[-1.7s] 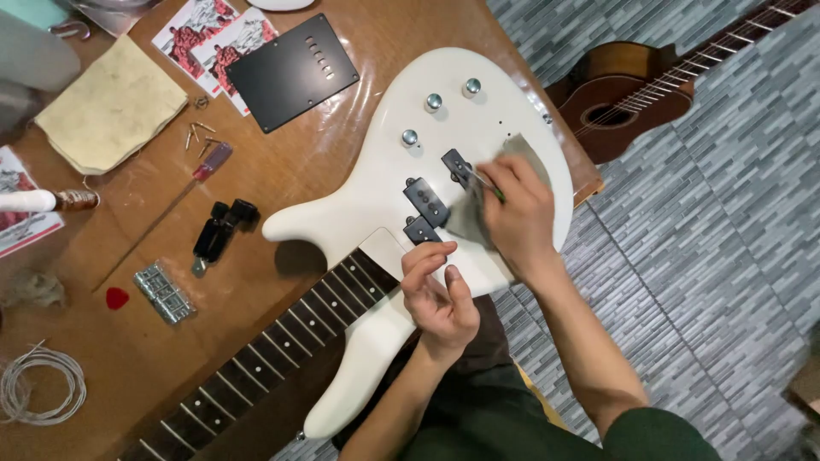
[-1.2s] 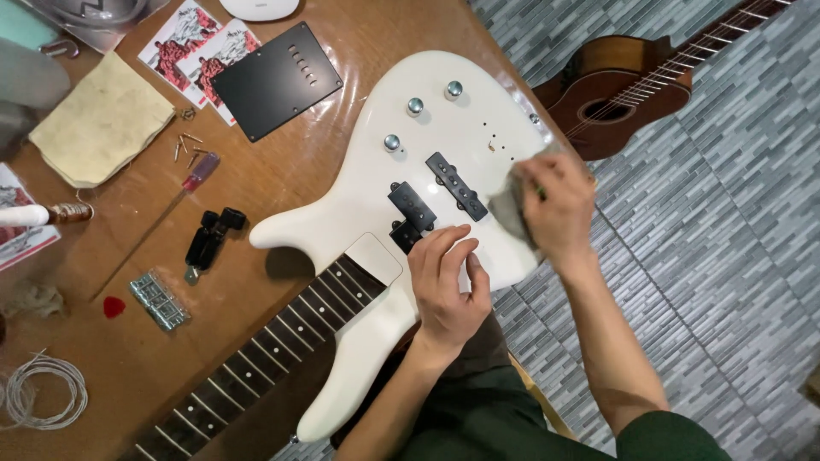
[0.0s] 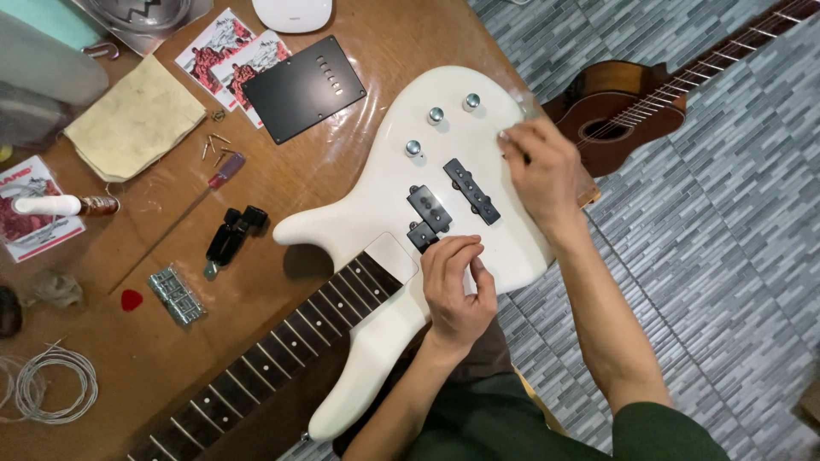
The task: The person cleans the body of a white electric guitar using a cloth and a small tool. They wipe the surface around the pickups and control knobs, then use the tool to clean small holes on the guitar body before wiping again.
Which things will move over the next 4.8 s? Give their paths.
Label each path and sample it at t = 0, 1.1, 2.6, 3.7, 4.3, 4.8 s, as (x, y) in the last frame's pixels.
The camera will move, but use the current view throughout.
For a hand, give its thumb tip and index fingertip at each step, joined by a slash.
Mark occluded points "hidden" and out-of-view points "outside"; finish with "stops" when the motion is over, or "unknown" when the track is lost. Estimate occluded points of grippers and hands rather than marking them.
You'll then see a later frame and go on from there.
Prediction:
grey cleaning cloth: (528, 113) (549, 141) (535, 170) (475, 236) stops
small green-handled tool: (515, 146) (524, 179) (521, 206) (503, 175) stops
left hand: (471, 257)/(482, 248) (474, 255)/(485, 242) (471, 255)/(482, 245) (501, 265)/(506, 251) unknown
right hand: (501, 139)/(501, 139) (508, 173)/(509, 168) (507, 198)/(505, 195) (513, 181)/(502, 174) (513, 178)/(506, 178) (520, 184)/(503, 175)

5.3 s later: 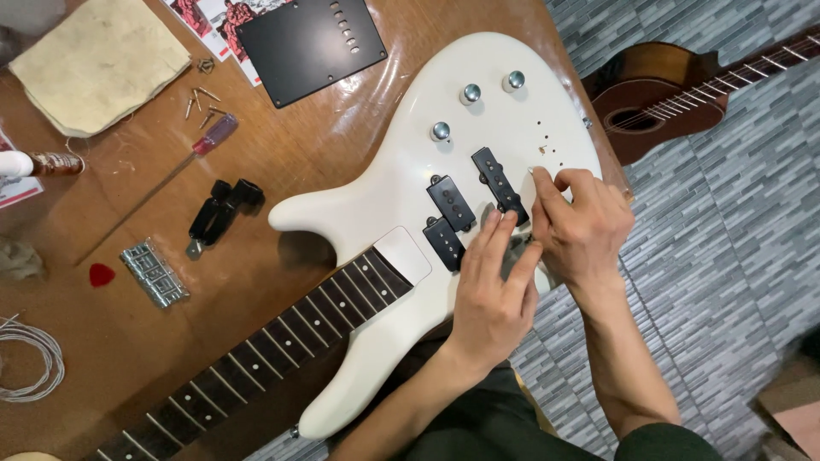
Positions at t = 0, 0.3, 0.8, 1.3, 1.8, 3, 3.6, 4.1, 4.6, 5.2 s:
small green-handled tool: (533, 172) (533, 177) (533, 176) (529, 167) (524, 161) (546, 172) stops
left hand: (525, 264)/(539, 246) (532, 261)/(527, 233) stops
right hand: (548, 183)/(538, 175) (550, 183)/(537, 179) (552, 183)/(536, 178) (548, 173)/(531, 170) (544, 169)/(528, 166) (538, 157)/(524, 155) stops

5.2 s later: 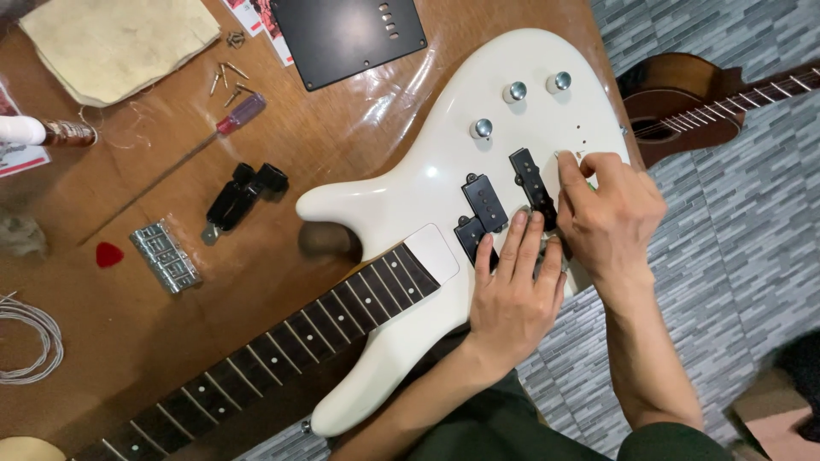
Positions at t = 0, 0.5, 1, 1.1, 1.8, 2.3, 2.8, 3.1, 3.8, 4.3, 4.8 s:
grey cleaning cloth: (546, 243) (547, 244) (546, 242) (546, 243) (546, 243) (546, 244) (547, 243) (547, 242) (572, 204) (573, 217) (551, 233)
small green-handled tool: (587, 181) (591, 186) (587, 183) (589, 187) (589, 186) (588, 186) (587, 182) (591, 185) (629, 248) (591, 196) (605, 210)
left hand: (561, 267)/(556, 239) (562, 267)/(557, 241) (563, 266)/(556, 240) (562, 265)/(555, 240) (562, 265)/(556, 240) (561, 265)/(557, 241) (563, 266)/(556, 241) (557, 263)/(557, 241) (582, 221)/(572, 184) (567, 246)/(576, 238) (553, 272)/(566, 257)
right hand: (578, 161)/(561, 158) (582, 171)/(567, 162) (580, 167)/(566, 163) (579, 167)/(566, 164) (585, 170)/(568, 162) (576, 164)/(568, 162) (581, 162)/(564, 157) (584, 169)/(567, 161) (620, 222)/(621, 210) (590, 190)/(589, 177) (601, 194)/(597, 189)

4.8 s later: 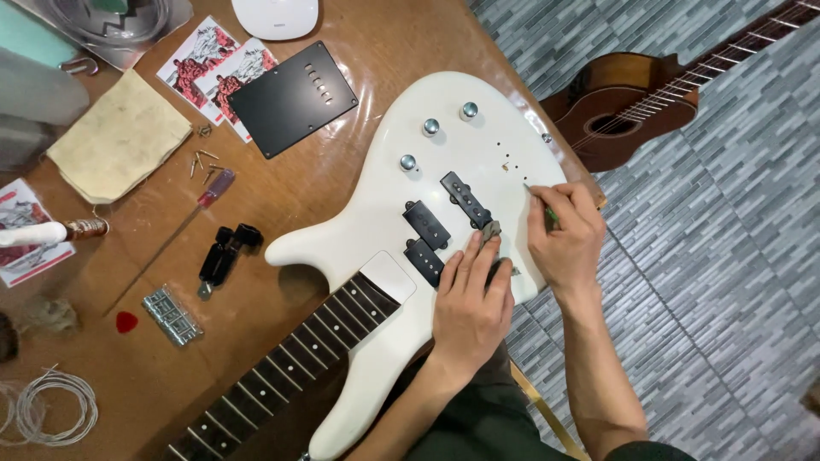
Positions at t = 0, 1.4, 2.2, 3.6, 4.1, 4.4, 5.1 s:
small green-handled tool: (546, 211) (523, 196) (520, 182) (517, 185) (517, 187) (520, 187) (530, 198)
right hand: (539, 197)/(534, 193) (521, 184)/(515, 179) (522, 179)/(516, 174) stops

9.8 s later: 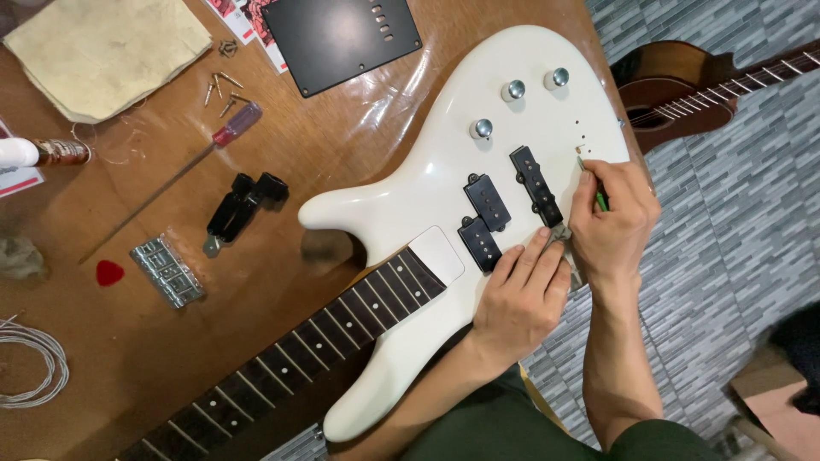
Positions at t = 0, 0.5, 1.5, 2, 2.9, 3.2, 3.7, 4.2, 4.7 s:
small green-handled tool: (598, 195) (602, 198) (601, 194) (599, 193) (599, 192) (619, 226) (606, 207) (606, 201) (615, 217)
right hand: (592, 167)/(584, 161) (591, 171)/(584, 166) (591, 167)/(584, 158) (591, 165)/(583, 157) (592, 166)/(584, 159) (610, 197)/(604, 192) (595, 181)/(587, 177) (596, 178)/(588, 172) (602, 190)/(596, 185)

